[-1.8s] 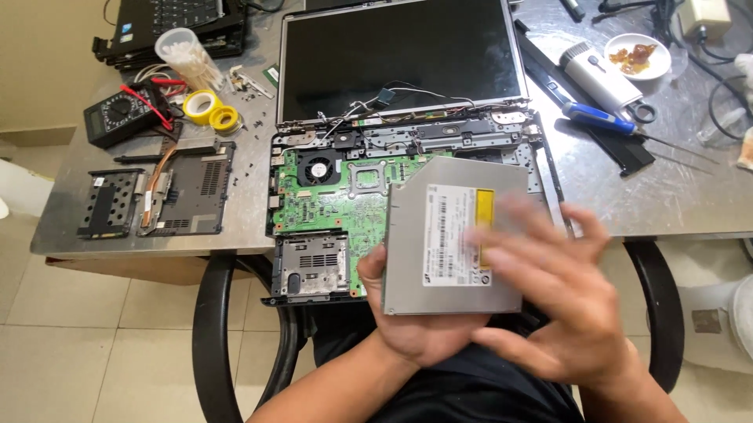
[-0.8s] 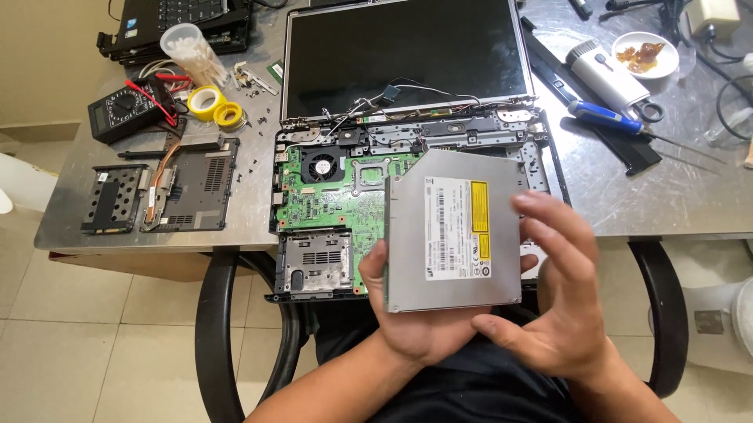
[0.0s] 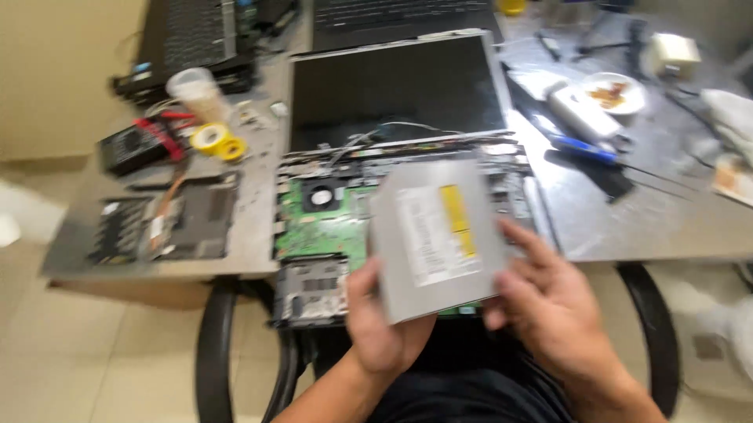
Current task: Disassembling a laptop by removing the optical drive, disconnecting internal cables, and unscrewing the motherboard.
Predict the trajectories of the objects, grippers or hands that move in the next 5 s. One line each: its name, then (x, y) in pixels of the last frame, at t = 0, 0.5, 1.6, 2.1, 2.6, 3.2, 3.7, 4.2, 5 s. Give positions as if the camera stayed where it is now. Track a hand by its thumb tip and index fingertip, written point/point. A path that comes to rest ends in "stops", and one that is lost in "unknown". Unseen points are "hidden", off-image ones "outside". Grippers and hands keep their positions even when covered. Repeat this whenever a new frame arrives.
silver optical drive: (439, 239) (276, 219) (172, 217) (190, 216) (190, 218) (170, 223) stops
blue-handled screwdriver: (594, 154) (594, 154) (594, 154) (594, 154) (594, 154) (594, 154) (594, 154) (594, 154) (523, 132)
left hand: (379, 261)/(419, 215) (221, 248)/(199, 215) (111, 221)/(102, 202) (138, 217)/(125, 205) (140, 225)/(116, 205) (264, 316)/(249, 284) (363, 328)/(343, 302) (276, 362)/(254, 353) (312, 177)/(310, 162)
right hand: (498, 279)/(499, 224) (481, 285)/(479, 216) unknown

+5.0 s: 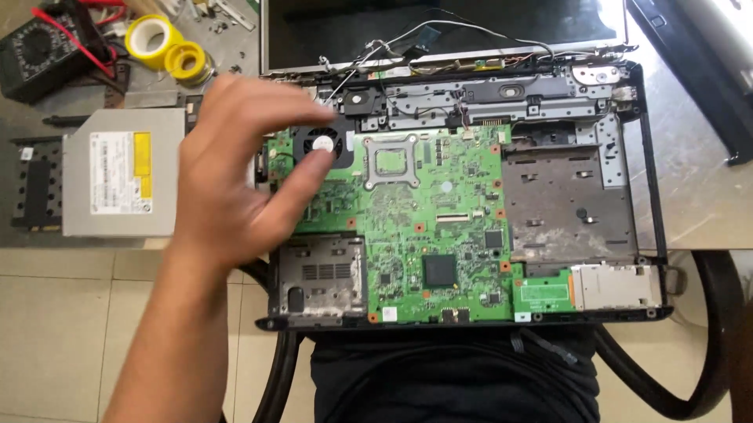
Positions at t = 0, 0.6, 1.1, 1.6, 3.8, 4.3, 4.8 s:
blue-handled screwdriver: (692, 71) (625, 46) (632, 63) (727, 55) hidden outside outside
laptop screen panel: (445, 33) (445, 33) (445, 33) (445, 33) (445, 33) outside outside
left hand: (328, 147)/(324, 118) (332, 107)/(330, 94) (321, 102)/(320, 81) (303, 97)/(307, 77) (203, 61)/(193, 19) (312, 1)/outside outside
right hand: (727, 56)/(716, 45) (667, 50)/(636, 51) (638, 110)/(627, 79) (610, 109)/outside unknown

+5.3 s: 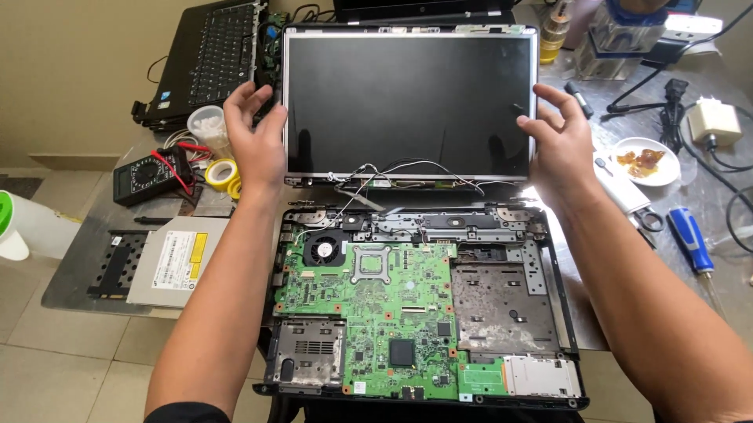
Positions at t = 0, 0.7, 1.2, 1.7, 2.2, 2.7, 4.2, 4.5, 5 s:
laptop screen panel: (408, 106) (469, 92) (426, 82) (399, 90) (388, 94) (376, 88) (416, 128) (420, 134) (426, 185)
green-handled craft knife: hidden hidden hidden hidden hidden (487, 140) (572, 102) stops
left hand: (282, 107)/(251, 85) (327, 90)/(301, 58) (287, 94)/(279, 70) (274, 114)/(267, 89) (255, 125)/(247, 98) (253, 121)/(246, 99) (314, 112)/(305, 111) (319, 124)/(300, 125) (323, 122)/(309, 109)
right hand: (518, 120)/(534, 87) (601, 100)/(616, 74) (558, 95)/(561, 71) (562, 74)/(544, 45) (451, 122)/(449, 130) (509, 139)/(501, 140) (543, 131)/(550, 116) (540, 136)/(550, 118) (537, 132)/(555, 116)

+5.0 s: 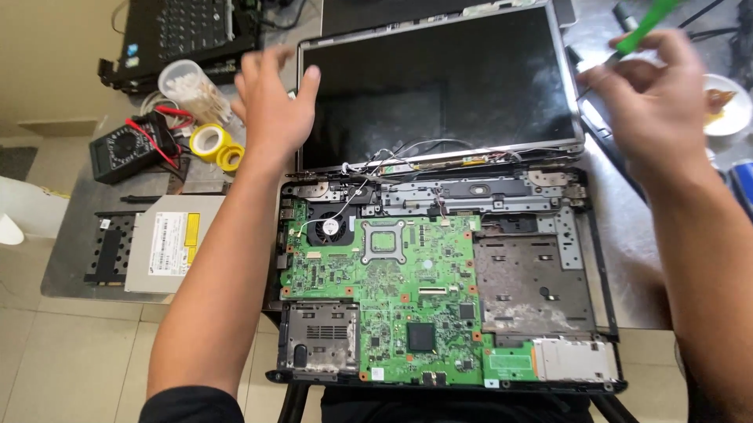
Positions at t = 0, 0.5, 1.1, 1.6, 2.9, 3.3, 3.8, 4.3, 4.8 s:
green-handled craft knife: (638, 33) (530, 182) (511, 206) (513, 222) (518, 207) (512, 222) (505, 220) (506, 218) (513, 230)
left hand: (315, 73)/(296, 55) (428, 220)/(461, 140) (434, 189)/(461, 133) (438, 178)/(464, 136) (434, 220)/(450, 144) (420, 172)/(437, 140) (423, 180)/(434, 151) (428, 217)/(437, 163) (443, 192)/(446, 159)
right hand: (586, 72)/(613, 49) (484, 208)/(490, 191) (464, 226)/(469, 205) (466, 234)/(468, 210) (468, 222)/(474, 202) (475, 250)/(462, 210) (470, 244)/(460, 214) (463, 242)/(459, 213) (476, 254)/(464, 217)

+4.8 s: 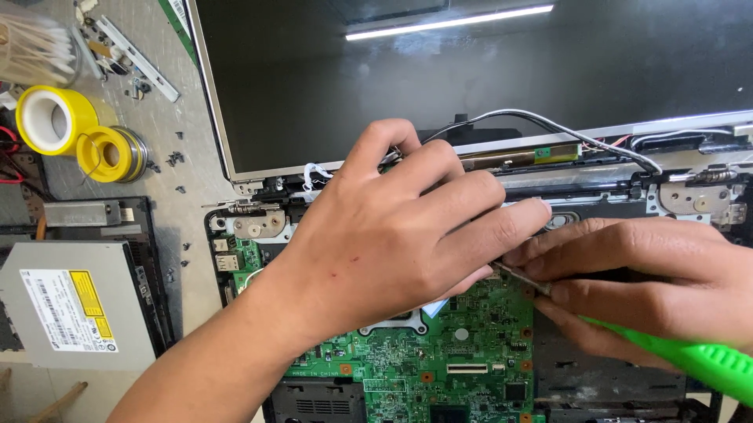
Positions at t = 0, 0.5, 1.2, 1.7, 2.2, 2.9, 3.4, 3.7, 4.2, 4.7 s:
green-handled craft knife: (645, 340) (646, 331) (645, 335) (640, 327) (631, 345) (597, 356) (598, 356) (600, 350) (602, 360) (608, 340)
thin gray cable with connector: hidden hidden hidden hidden hidden hidden (346, 166) (345, 170) (423, 166) (416, 153)
left hand: (503, 227)/(530, 202) (454, 230)/(494, 192) (442, 253)/(488, 204) (446, 236)/(491, 200) (469, 214)/(497, 160) unknown
right hand: (554, 340)/(546, 296) (549, 338)/(544, 306) (554, 336)/(526, 292) (559, 322)/(530, 286) (589, 338)/(533, 321) (540, 353)/(505, 330) (535, 360)/(502, 330) (541, 365)/(506, 325) (539, 357)/(506, 317) (562, 332)/(516, 299)

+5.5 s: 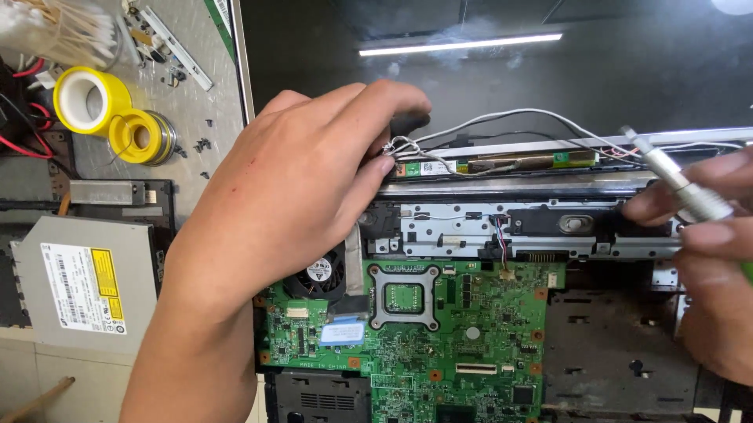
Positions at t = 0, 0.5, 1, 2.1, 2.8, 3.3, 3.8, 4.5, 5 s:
green-handled craft knife: (732, 229) outside outside outside outside outside outside hidden hidden
thin gray cable with connector: (406, 150) (420, 97) outside outside hidden outside outside hidden hidden
left hand: (379, 157)/(416, 107) (414, 106)/(407, 44) (296, 18)/outside (302, 49)/outside outside outside unknown
right hand: (692, 246)/(696, 231) (724, 172)/(724, 98) (709, 130)/(729, 119) outside/(748, 72) (699, 110)/(704, 96) outside outside outside unknown

